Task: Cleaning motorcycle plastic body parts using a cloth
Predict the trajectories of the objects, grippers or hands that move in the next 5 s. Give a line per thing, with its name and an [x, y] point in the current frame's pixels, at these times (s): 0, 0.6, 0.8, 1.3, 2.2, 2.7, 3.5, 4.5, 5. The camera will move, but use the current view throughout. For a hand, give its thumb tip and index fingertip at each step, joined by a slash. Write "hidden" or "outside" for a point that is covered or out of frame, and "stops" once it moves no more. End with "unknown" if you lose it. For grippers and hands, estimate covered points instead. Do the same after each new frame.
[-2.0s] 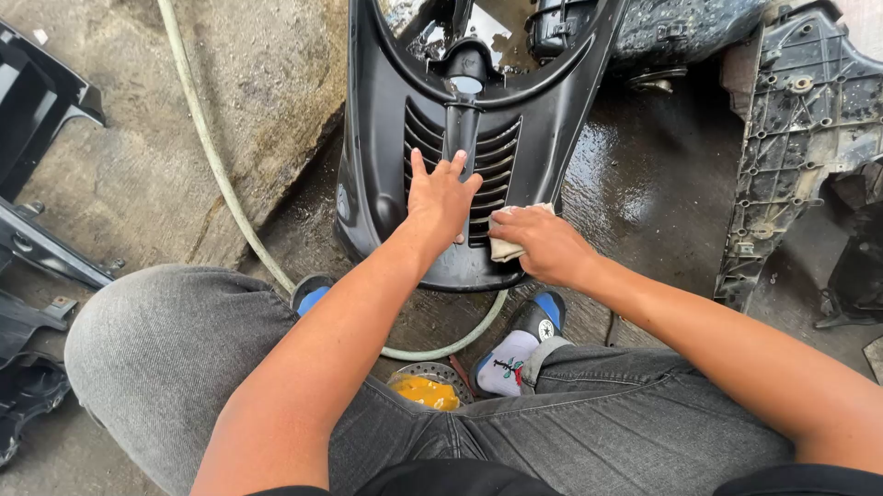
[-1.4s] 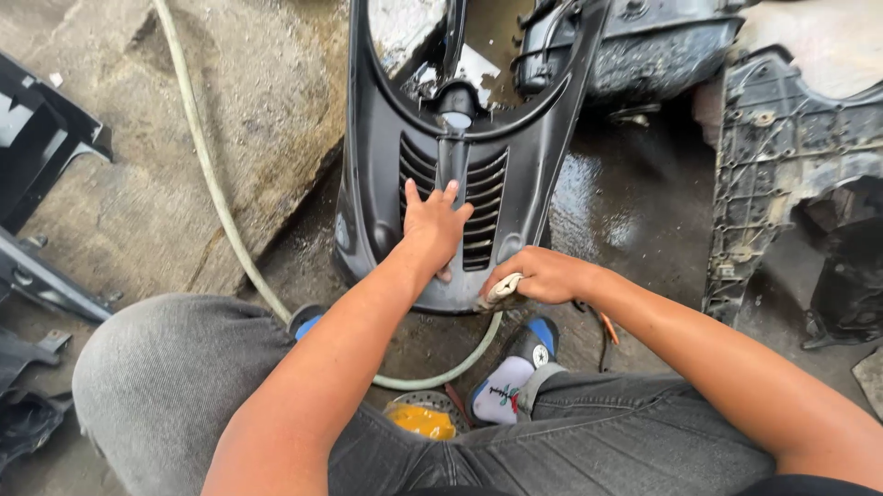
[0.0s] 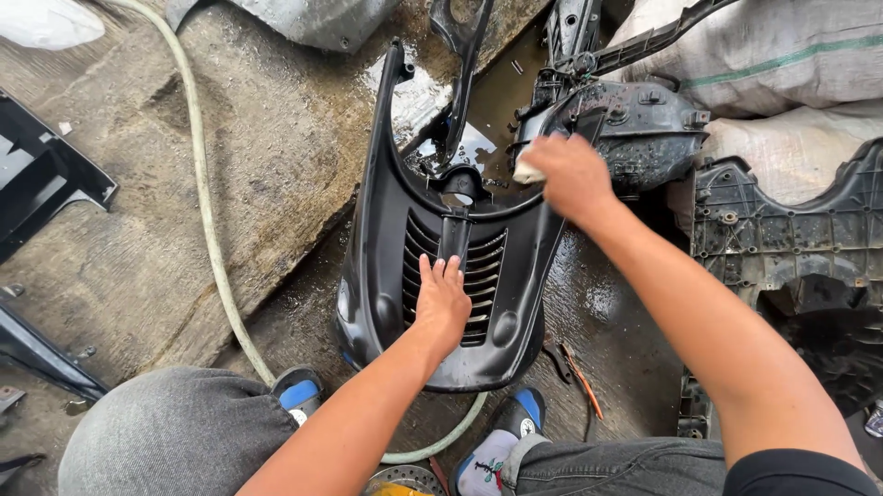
beige cleaning cloth: [531, 167] [530, 180] [528, 198] [498, 209] [544, 240] [531, 224] [498, 299] [391, 207] [379, 179]
right hand: [549, 159]/[526, 158] [550, 182]/[520, 174] [537, 188]/[531, 191] [515, 220]/[489, 197] [555, 247]/[526, 234] [566, 232]/[517, 213] [507, 308]/[476, 296] [407, 219]/[378, 192] [406, 192]/[366, 171]

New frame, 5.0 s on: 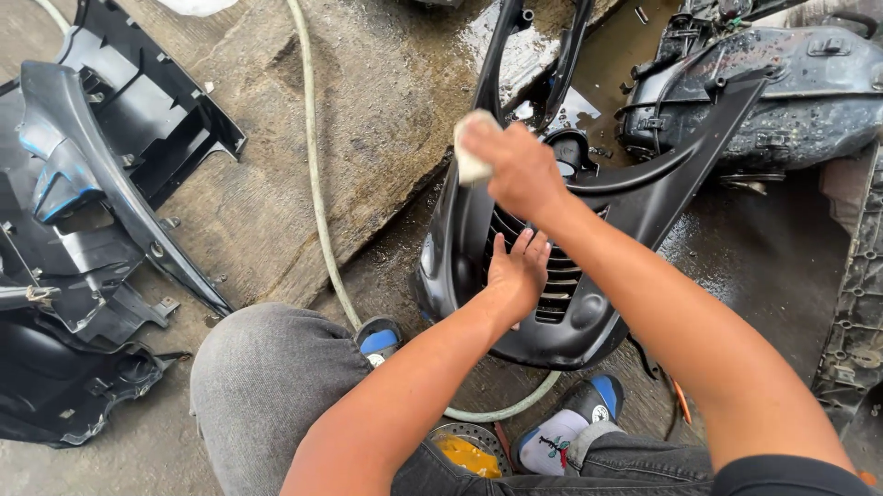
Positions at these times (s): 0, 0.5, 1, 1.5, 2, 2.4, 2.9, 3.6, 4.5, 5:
beige cleaning cloth: [473, 146] [528, 107] [495, 126] [486, 168] [526, 187] [574, 225] [590, 196] [568, 204] [583, 198] [559, 218]
left hand: [509, 300]/[545, 246] [505, 302]/[542, 247] [508, 301]/[541, 248] [504, 300]/[538, 247] [502, 300]/[541, 248] [502, 299]/[543, 246] [501, 300]/[543, 245] [502, 302]/[542, 244] [501, 327]/[542, 243] [506, 299]/[545, 242]
right hand: [499, 162]/[461, 137] [520, 101]/[518, 84] [498, 137]/[490, 113] [510, 181]/[509, 170] [550, 187]/[515, 184] [601, 229]/[569, 223] [596, 215]/[601, 208] [575, 223]/[572, 207] [614, 211]/[612, 198] [574, 231]/[571, 218]

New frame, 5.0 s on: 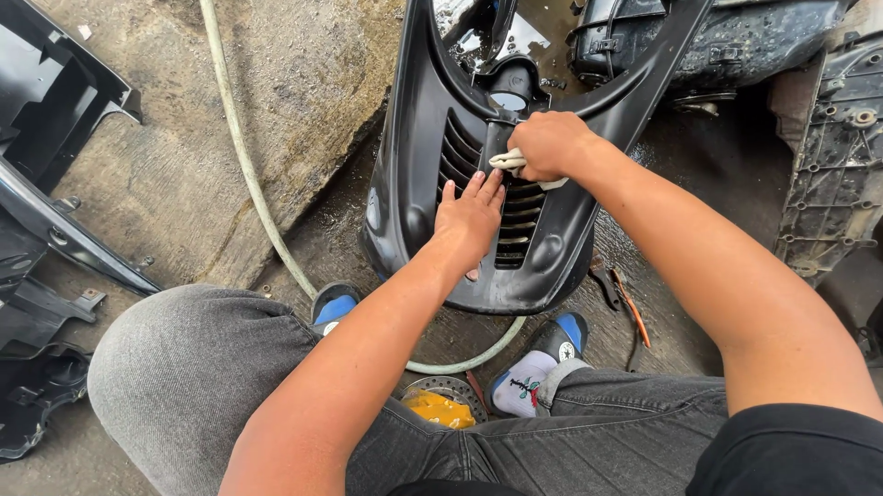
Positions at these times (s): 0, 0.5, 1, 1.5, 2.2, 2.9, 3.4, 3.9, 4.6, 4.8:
black vented motorcycle fairing: [497, 152] [497, 151] [496, 151] [500, 143] [492, 147] [498, 155] [518, 168] [545, 94] [594, 42] [649, 59]
beige cleaning cloth: [512, 161] [525, 158] [509, 163] [518, 191] [531, 244] [587, 190] [593, 202] [601, 167] [591, 154] [647, 170]
left hand: [463, 249]/[499, 187] [462, 246]/[499, 186] [462, 244]/[500, 184] [460, 242]/[499, 180] [466, 251]/[487, 182] [376, 144]/[381, 161] [417, 175]/[408, 162] [480, 57]/[477, 49] [569, 40]/[543, 40] [572, 88]/[547, 78]
right hand: [527, 173]/[523, 160] [558, 157]/[549, 142] [520, 179]/[527, 169] [549, 184]/[538, 169] [549, 257]/[514, 239] [583, 178]/[583, 176] [593, 190]/[594, 186] [614, 147]/[599, 141] [584, 149]/[581, 150] [607, 181]/[610, 162]

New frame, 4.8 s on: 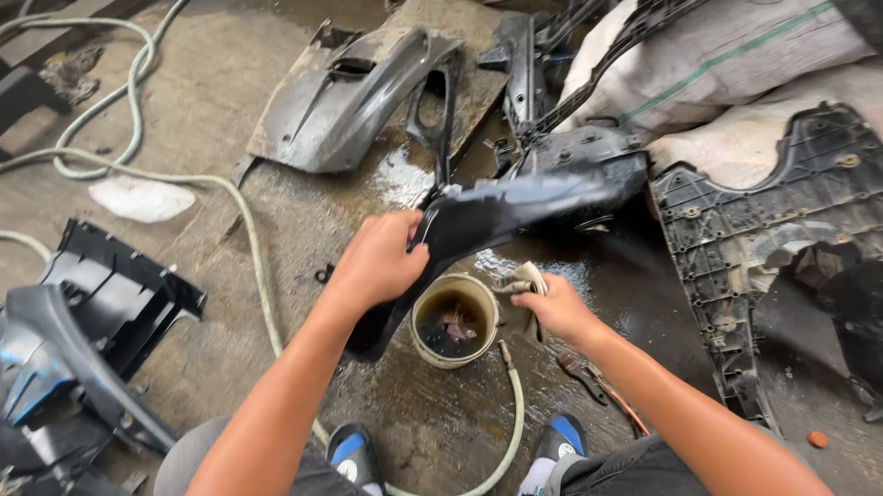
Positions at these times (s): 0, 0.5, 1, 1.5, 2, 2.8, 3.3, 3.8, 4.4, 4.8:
black vented motorcycle fairing: [462, 231] [459, 233] [483, 261] [478, 256] [475, 259] [478, 264] [486, 260] [492, 256] stops
beige cleaning cloth: [528, 289] [614, 258] [634, 238] [574, 236] [534, 245] [535, 231] [616, 209] [669, 193] [619, 233] [654, 226]
left hand: [425, 254]/[410, 252] [402, 259]/[408, 236] [427, 283]/[433, 259] [453, 321]/[416, 226] [435, 307]/[416, 228] [434, 311]/[417, 234] [429, 310]/[418, 228] [433, 305]/[420, 227] [429, 305]/[416, 222] [428, 304]/[420, 220]
right hand: [502, 302]/[504, 290] [614, 255]/[614, 232] [628, 242]/[646, 201] [542, 259]/[566, 208] [509, 258]/[519, 216] [524, 254]/[522, 206] [599, 223]/[605, 187] [653, 200]/[671, 163] [603, 244]/[616, 203] [636, 237]/[654, 201]

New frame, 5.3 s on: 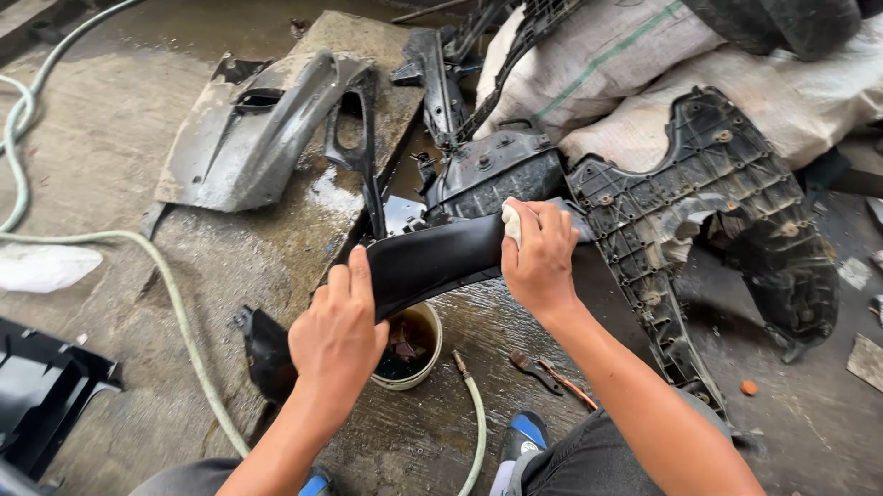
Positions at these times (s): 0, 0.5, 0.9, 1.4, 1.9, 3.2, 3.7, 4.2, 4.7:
black vented motorcycle fairing: [421, 265] [396, 270] [393, 274] [396, 286] [410, 297] [392, 299] [417, 289] [409, 295] [390, 288]
beige cleaning cloth: [513, 222] [414, 246] [416, 235] [415, 257] [415, 257] [424, 253] [424, 262] [421, 270] [432, 242]
left hand: [380, 326]/[351, 247] [373, 317]/[348, 243] [369, 318]/[350, 239] [362, 309]/[347, 233] [367, 309]/[361, 232] [471, 270]/[458, 227] [445, 279]/[431, 237] [457, 267]/[442, 237] [442, 236]/[427, 227]
right hand: [508, 232]/[505, 200] [415, 260]/[404, 223] [413, 252]/[408, 201] [465, 300]/[463, 184] [500, 279]/[495, 220] [514, 285]/[490, 229] [518, 284]/[490, 229] [515, 292]/[492, 238] [516, 275]/[489, 216]

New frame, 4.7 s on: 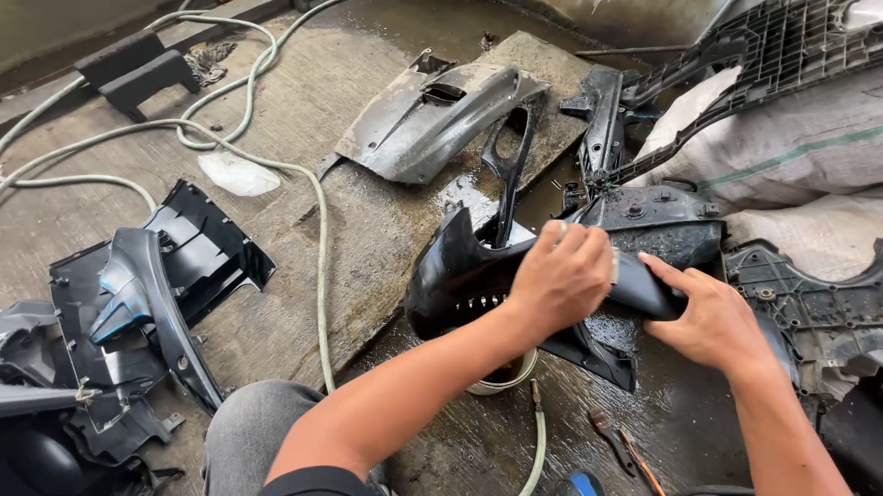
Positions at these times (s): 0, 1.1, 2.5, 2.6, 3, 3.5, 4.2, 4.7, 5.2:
black vented motorcycle fairing: [517, 287] [547, 284] [529, 265] [529, 263] [545, 273] [540, 271] [530, 275] [529, 264] [531, 260]
beige cleaning cloth: [596, 258] [499, 265] [410, 248] [375, 214] [497, 253] [491, 236] [448, 194] [468, 218] [422, 231]
left hand: [602, 257]/[589, 243] [508, 279]/[513, 257] [398, 236]/[416, 239] [364, 207]/[378, 199] [500, 253]/[506, 235] [486, 218]/[479, 217] [434, 177]/[448, 204] [457, 204]/[468, 199] [408, 210]/[418, 239]
right hand: [653, 325]/[645, 257] [657, 327]/[645, 260] [671, 319]/[667, 253] [671, 318]/[668, 251] [664, 325]/[651, 255] [663, 324]/[647, 253] [655, 325]/[645, 257] [656, 319]/[646, 248] [661, 316]/[653, 245]

